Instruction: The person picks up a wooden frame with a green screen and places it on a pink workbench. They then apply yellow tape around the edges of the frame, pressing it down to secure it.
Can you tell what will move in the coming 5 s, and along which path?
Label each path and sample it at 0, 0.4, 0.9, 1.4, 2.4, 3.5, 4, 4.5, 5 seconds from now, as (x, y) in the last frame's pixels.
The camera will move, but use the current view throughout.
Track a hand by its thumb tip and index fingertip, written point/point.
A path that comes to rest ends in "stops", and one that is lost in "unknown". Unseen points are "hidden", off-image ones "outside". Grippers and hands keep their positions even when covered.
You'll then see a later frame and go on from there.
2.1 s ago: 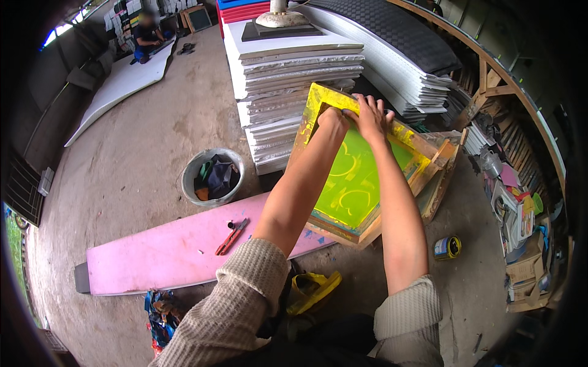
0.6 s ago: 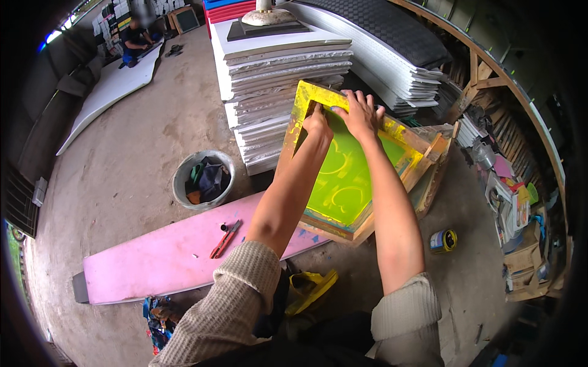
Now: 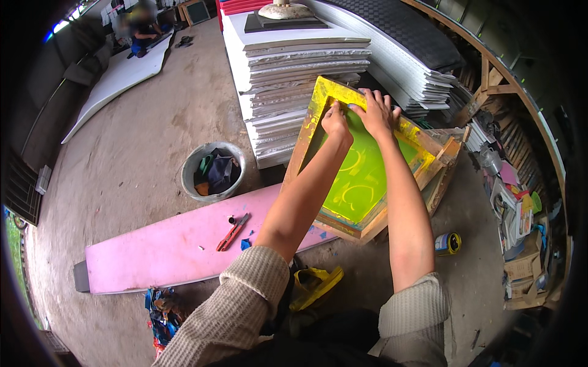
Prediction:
strip of yellow tape: (349, 112) (351, 111) (339, 107) (343, 108) (342, 112) (364, 118) (377, 153) (396, 152) (400, 144)
left hand: (334, 100)/(338, 104) (331, 97)/(333, 96) (330, 104)/(328, 103) (323, 96)/(333, 93) (331, 112)/(331, 111) (348, 104)/(352, 87) (349, 103)/(352, 86) (341, 110)/(350, 83) (376, 108)/(375, 100)
right hand: (351, 106)/(363, 91) (352, 105)/(363, 89) (350, 106)/(361, 92) (349, 105)/(360, 90) (351, 106)/(362, 90) (350, 115)/(351, 120) (366, 175)/(369, 175) (397, 176)/(412, 176) (381, 128)/(384, 137)

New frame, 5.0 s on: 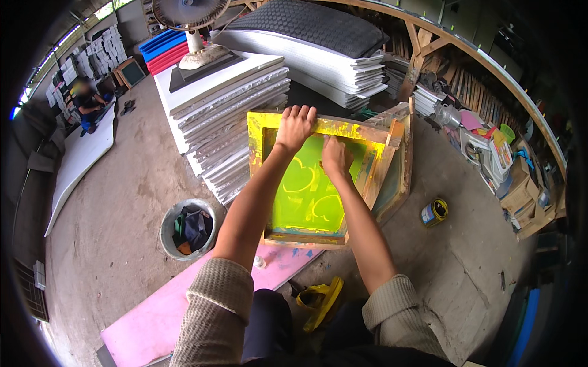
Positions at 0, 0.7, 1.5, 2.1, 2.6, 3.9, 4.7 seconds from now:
wooden frame with green screen: (320, 182) (310, 188) (314, 183) (315, 183) (310, 183) stops
strip of yellow tape: (347, 144) (310, 167) (335, 157) (361, 173) (373, 165) (353, 194) (346, 177)
left hand: (313, 121)/(308, 113) (303, 147)/(302, 115) (312, 144)/(306, 119) (316, 139)/(313, 118) (308, 137)/(306, 118) (347, 132)/(344, 112) (347, 140)/(344, 117)
right hand: (323, 137)/(330, 143) (313, 145)/(313, 150) (334, 166)/(336, 164) (357, 193)/(357, 193) (391, 177)/(410, 165) (343, 217)/(343, 214) (356, 144)/(359, 150)

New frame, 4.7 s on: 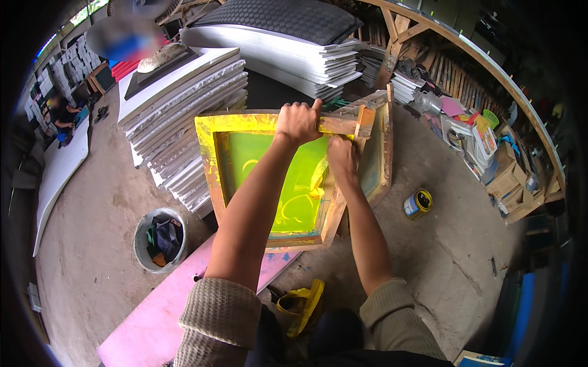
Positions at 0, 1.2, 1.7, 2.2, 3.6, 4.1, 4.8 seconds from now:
wooden frame with green screen: (277, 182) (284, 179) (282, 178) (285, 179) (283, 181) (265, 181) (277, 180)
strip of yellow tape: (320, 174) (339, 181) (313, 165) (323, 151) (320, 163) (302, 159) (329, 169)
left hand: (318, 134)/(313, 108) (323, 131)/(317, 106) (321, 130)/(316, 107) (330, 131)/(321, 103) (361, 132)/(324, 123) (340, 126)/(300, 118) (357, 135)/(314, 122)
right hand: (329, 138)/(333, 144) (351, 151)/(350, 155) (347, 148)/(337, 146) (351, 133)/(347, 141) (353, 146)/(348, 139) (330, 133)/(322, 128) (345, 140)/(337, 144)

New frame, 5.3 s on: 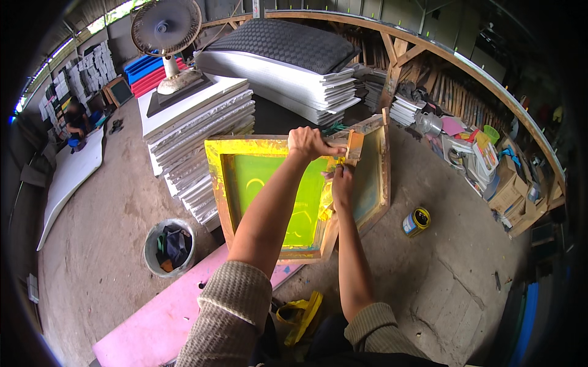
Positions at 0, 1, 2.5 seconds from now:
wooden frame with green screen: (278, 198) (281, 209) (289, 215)
strip of yellow tape: (327, 196) (334, 177) (265, 309)
left hand: (347, 157)/(312, 145) (306, 159)/(304, 144) (261, 327)/(259, 316)
right hand: (338, 165)/(332, 170) (335, 170)/(331, 169) (270, 301)/(263, 292)

